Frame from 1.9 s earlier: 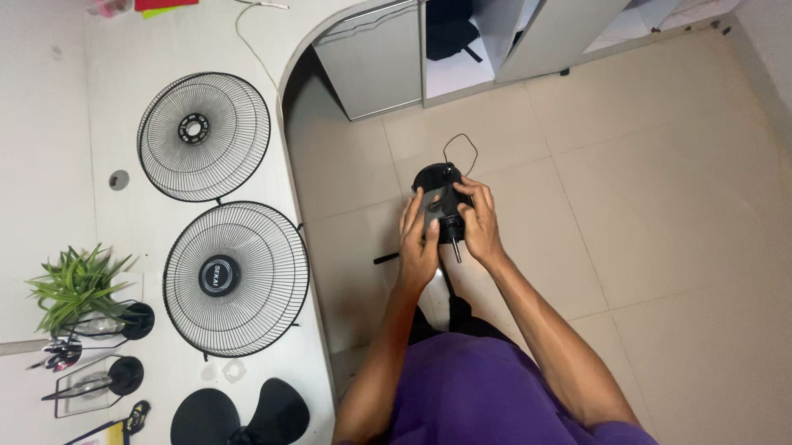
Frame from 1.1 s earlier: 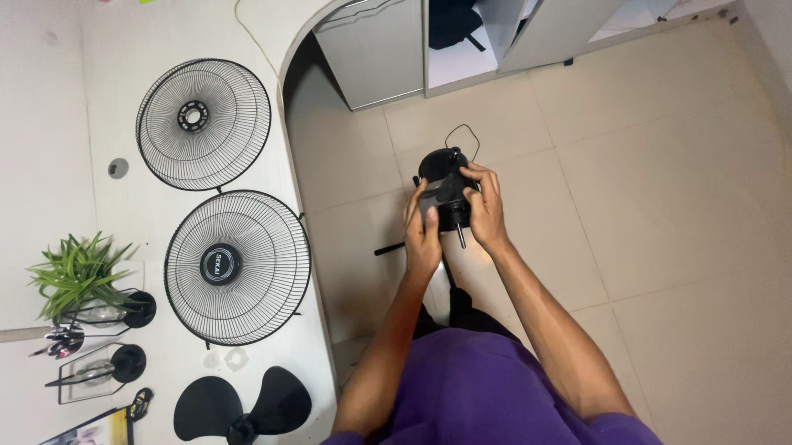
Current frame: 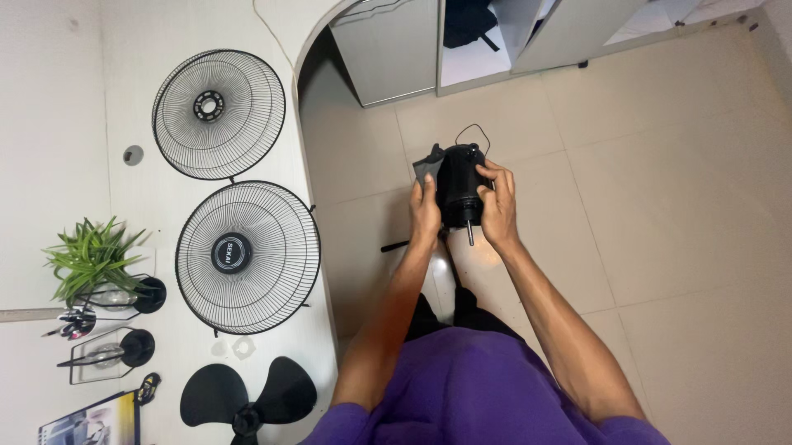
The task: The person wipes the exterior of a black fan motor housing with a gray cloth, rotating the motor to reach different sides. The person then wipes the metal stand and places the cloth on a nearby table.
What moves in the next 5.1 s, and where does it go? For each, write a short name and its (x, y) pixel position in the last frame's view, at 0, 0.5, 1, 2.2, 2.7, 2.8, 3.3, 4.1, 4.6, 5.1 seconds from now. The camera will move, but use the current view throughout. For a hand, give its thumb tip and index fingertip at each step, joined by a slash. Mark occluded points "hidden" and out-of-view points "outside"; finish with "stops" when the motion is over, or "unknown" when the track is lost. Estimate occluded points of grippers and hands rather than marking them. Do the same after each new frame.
gray cloth: (428, 166) (428, 198) (423, 180) (452, 131) (422, 175) (433, 180) (421, 174) (416, 177) (419, 165) (429, 177)
left hand: (428, 175)/(435, 170) (429, 204)/(430, 197) (425, 188)/(427, 188) (445, 136)/(454, 137) (423, 183)/(430, 174) (434, 192)/(433, 175) (427, 188)/(425, 175) (420, 191)/(422, 179) (419, 177)/(424, 162) (429, 190)/(425, 173)
right hand: (485, 190)/(478, 173) (461, 182)/(481, 167) (465, 180)/(479, 161) (460, 183)/(475, 164) (461, 178)/(471, 159) (463, 173)/(466, 153) (471, 172)/(461, 152) (469, 168)/(461, 149) (471, 173)/(463, 153) (473, 178)/(463, 158)

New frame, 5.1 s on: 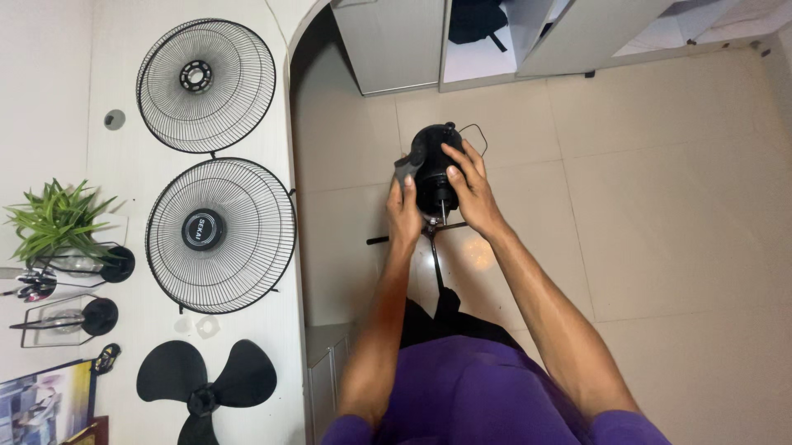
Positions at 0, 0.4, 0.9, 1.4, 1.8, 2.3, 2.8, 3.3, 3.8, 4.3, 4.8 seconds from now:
gray cloth: (410, 164) (409, 130) (441, 149) (433, 164) (412, 144) (438, 175) (430, 165) (429, 139) (435, 142) (437, 168) (436, 144)
left hand: (408, 177)/(407, 161) (410, 139)/(413, 133) (434, 159)/(435, 141) (428, 185)/(429, 162) (415, 149)/(412, 145) (436, 188)/(441, 174) (430, 187)/(438, 168) (424, 150)/(428, 134) (426, 152)/(433, 138) (431, 186)/(439, 165) (430, 157)/(431, 140)
right hand: (451, 168)/(445, 147) (453, 173)/(458, 151) (452, 180)/(460, 158) (429, 203)/(463, 157) (433, 213)/(463, 156) (435, 214)/(471, 161) (438, 215)/(470, 165) stops

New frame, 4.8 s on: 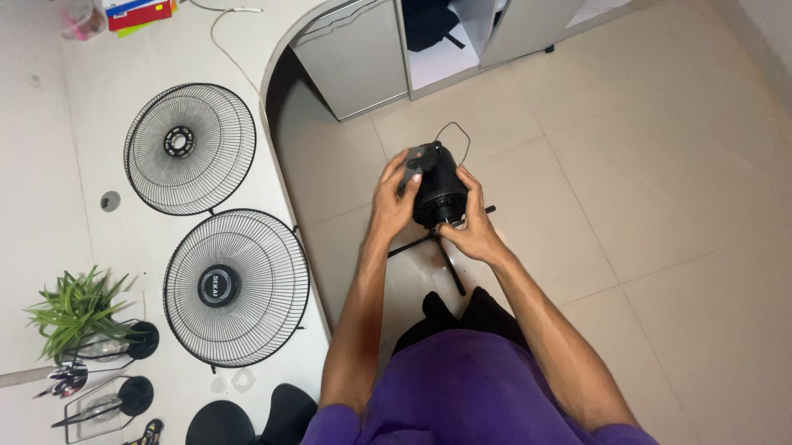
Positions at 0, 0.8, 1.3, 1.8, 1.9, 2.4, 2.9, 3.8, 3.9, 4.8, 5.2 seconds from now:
gray cloth: (421, 159) (419, 190) (394, 191) (394, 166) (391, 173) (409, 182) (401, 197) (423, 175) (424, 163) (401, 173) (410, 150)
left hand: (418, 173)/(416, 157) (423, 208)/(423, 187) (397, 200)/(400, 189) (395, 177)/(400, 165) (391, 179)/(397, 167) (410, 192)/(405, 172) (404, 207)/(404, 192) (420, 188)/(415, 171) (426, 174)/(420, 157) (401, 184)/(395, 167) (407, 159)/(408, 147)

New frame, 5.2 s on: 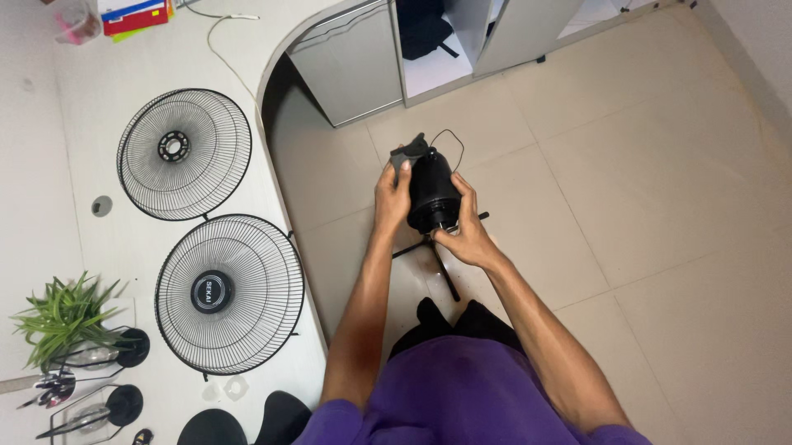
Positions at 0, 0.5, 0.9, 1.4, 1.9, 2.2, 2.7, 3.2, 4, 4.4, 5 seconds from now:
gray cloth: (408, 153) (394, 192) (393, 225) (457, 251) (498, 254) (485, 206) (472, 193) (471, 194) (455, 200) (453, 207) (463, 205)
black fan motor housing: (432, 189) (430, 185) (434, 177) (437, 181) (437, 181) (437, 181) (425, 174) stops
left hand: (406, 162)/(407, 150) (399, 205)/(402, 196) (378, 233)/(387, 217) (438, 259)/(442, 234) (469, 277)/(469, 250) (426, 210)/(395, 187) (421, 167)/(424, 151) (421, 165)/(427, 149) (424, 170)/(421, 146) (414, 173)/(416, 153) (413, 176)/(415, 154)
right hand: (438, 233)/(457, 175) (440, 228)/(458, 171) (434, 221)/(459, 163) (460, 276)/(465, 231) (492, 255)/(492, 235) (477, 204)/(479, 191) (463, 180)/(470, 173) (464, 184)/(476, 178) (462, 201)/(459, 186) (459, 209)/(447, 193) (466, 206)/(463, 192)

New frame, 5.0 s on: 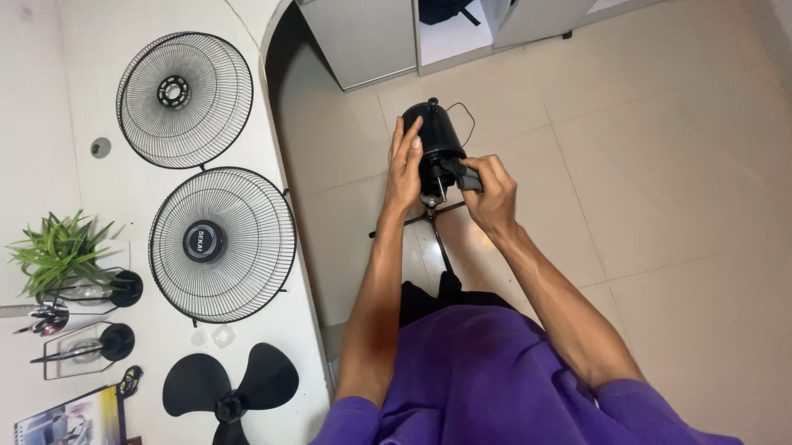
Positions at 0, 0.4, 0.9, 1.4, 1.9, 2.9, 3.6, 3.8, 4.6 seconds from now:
gray cloth: (463, 174) (447, 166) (434, 157) (465, 174) (469, 170) (444, 146) (461, 148) (474, 160) (451, 145)
right hand: (465, 175)/(463, 160) (453, 168)/(448, 149) (444, 161)/(439, 143) (471, 175)/(465, 159) (470, 168)/(468, 150) (451, 163)/(450, 132) (447, 161)/(451, 145) (459, 164)/(463, 145) (440, 161)/(439, 141)

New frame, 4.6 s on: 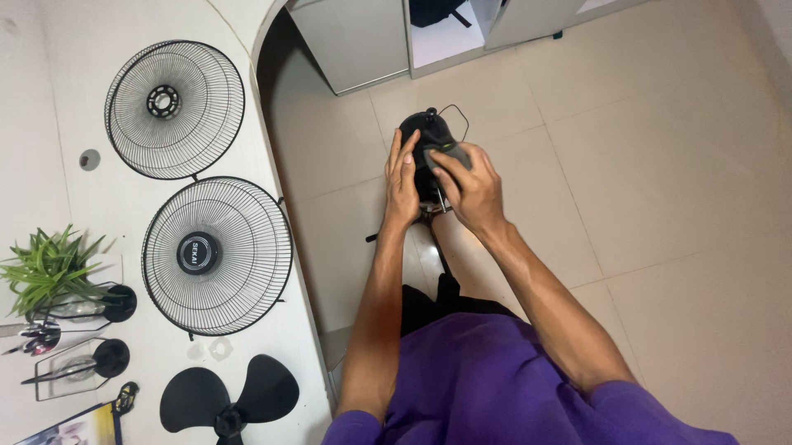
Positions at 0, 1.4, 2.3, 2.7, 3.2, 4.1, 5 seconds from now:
gray cloth: (447, 156) (452, 171) (467, 179) (466, 165) (459, 162) (465, 168) (480, 171)
left hand: (405, 156)/(416, 135) (417, 156)/(413, 134) (418, 153)/(415, 130) (421, 153)/(416, 131) (421, 154)/(418, 131) (420, 154)/(415, 131) (418, 170)/(388, 158)
right hand: (436, 171)/(435, 152) (444, 187)/(442, 177) (458, 193)/(459, 183) (451, 174)/(457, 163) (448, 175)/(451, 166) (456, 178)/(460, 169) (470, 183)/(473, 172)

